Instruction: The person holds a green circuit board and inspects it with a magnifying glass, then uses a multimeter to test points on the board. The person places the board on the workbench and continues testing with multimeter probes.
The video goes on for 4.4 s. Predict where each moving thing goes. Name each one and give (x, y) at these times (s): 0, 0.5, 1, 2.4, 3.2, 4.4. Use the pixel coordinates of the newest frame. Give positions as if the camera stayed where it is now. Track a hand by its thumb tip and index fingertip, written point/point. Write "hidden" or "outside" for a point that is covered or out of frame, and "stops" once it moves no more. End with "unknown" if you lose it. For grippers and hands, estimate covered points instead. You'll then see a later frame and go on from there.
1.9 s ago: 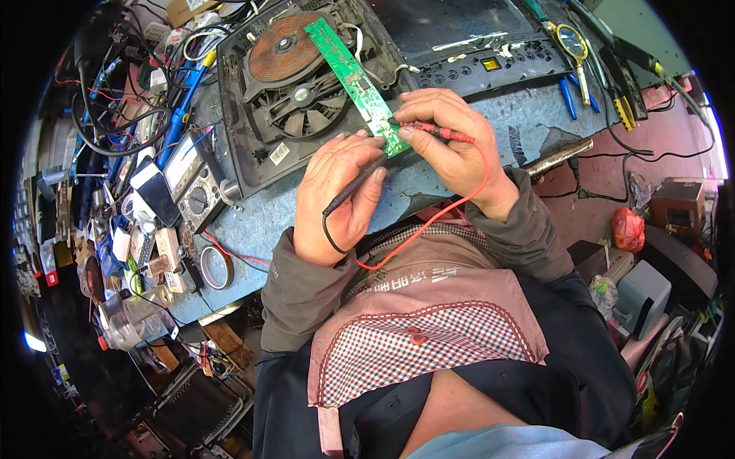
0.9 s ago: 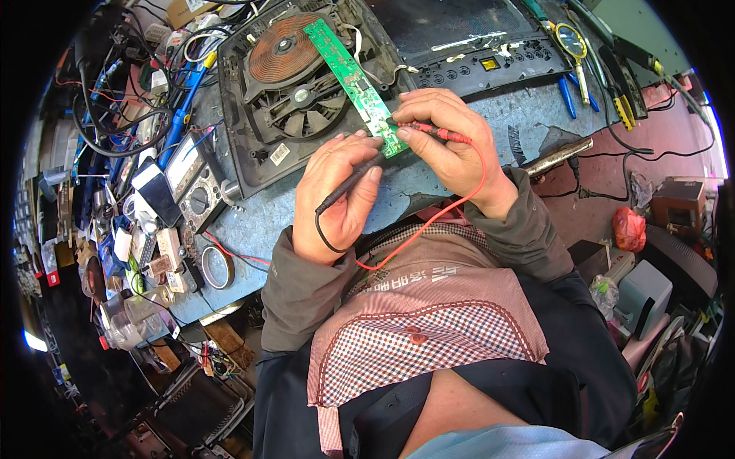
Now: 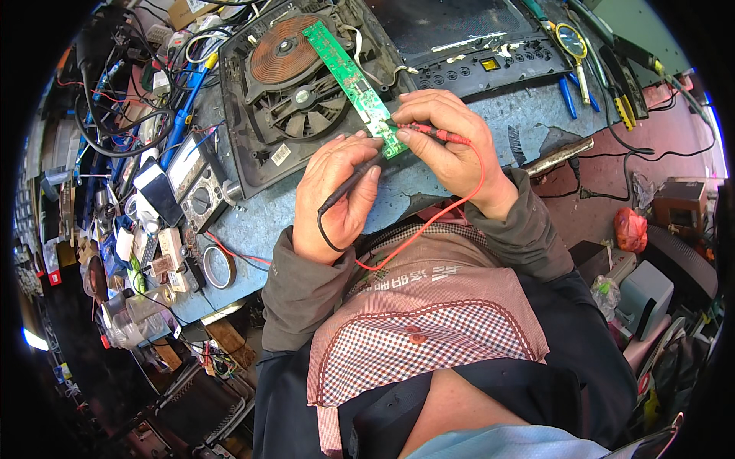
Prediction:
red multimeter probe: (435, 132) (435, 149) (425, 151) (440, 138) stops

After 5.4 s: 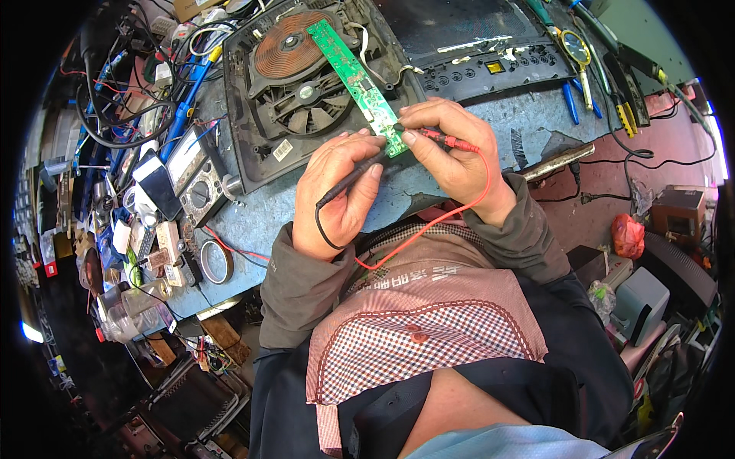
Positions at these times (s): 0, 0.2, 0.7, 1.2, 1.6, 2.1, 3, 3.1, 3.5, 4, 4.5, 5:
black multimeter probe: (349, 179) (350, 179) (350, 179) (352, 178) (351, 178) (344, 164) (344, 163) (343, 163) (344, 163) (345, 166) (345, 169) (338, 171)
red multimeter probe: (443, 139) (443, 139) (444, 140) (438, 137) (437, 138) (438, 139) (438, 140) (438, 140) (439, 140) (439, 141) (465, 147) (445, 197)
left hand: (379, 170)/(376, 150) (379, 170)/(376, 151) (379, 170)/(377, 151) (381, 170)/(376, 150) (381, 169)/(377, 149) (368, 155)/(362, 137) stops

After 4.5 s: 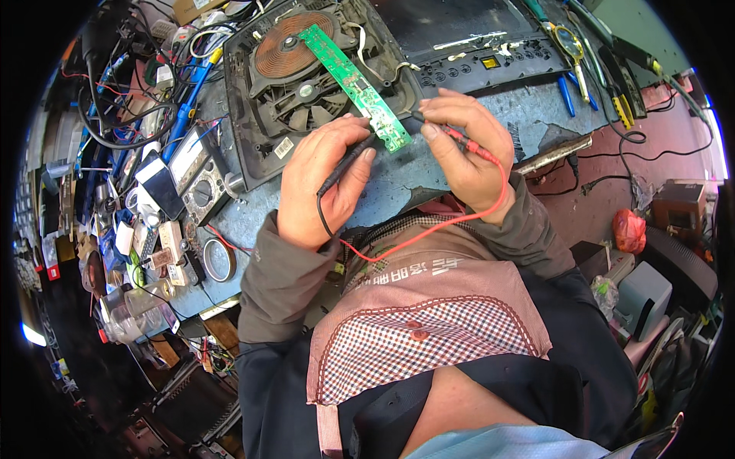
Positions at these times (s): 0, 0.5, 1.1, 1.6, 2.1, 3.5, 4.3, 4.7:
long green circuit board: (356, 85) (358, 83) (360, 84) (362, 80) (364, 80) (366, 67) stops
red multimeter probe: (463, 140) (444, 190) (443, 183) stops
left hand: (370, 155)/(365, 135) (367, 158)/(369, 139) (375, 166)/(380, 146) (373, 165)/(378, 145) (372, 167)/(377, 146) (370, 165)/(378, 145) (364, 154)/(367, 136) (363, 151)/(366, 131)
right hand: (423, 129)/(427, 115) (415, 166)/(416, 156) (411, 164)/(417, 154) (413, 164)/(415, 154) (410, 166)/(414, 155) stops

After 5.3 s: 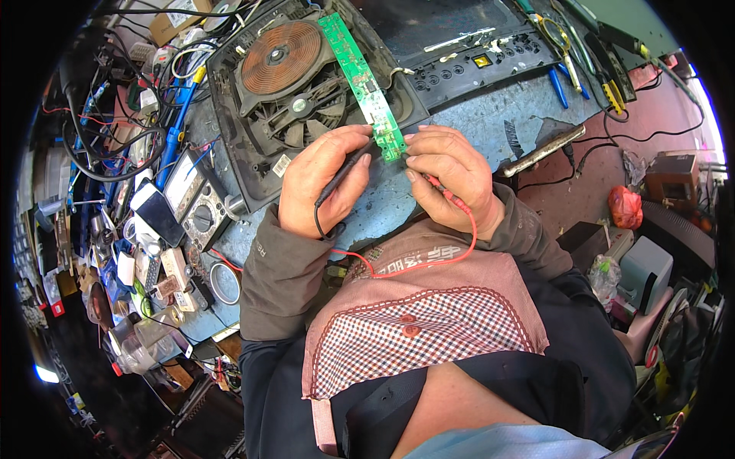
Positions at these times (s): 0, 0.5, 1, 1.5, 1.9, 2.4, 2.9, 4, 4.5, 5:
red multimeter probe: (442, 188) (446, 189) (430, 197) (433, 195) (440, 193) (439, 196) (439, 195) (428, 191) stops

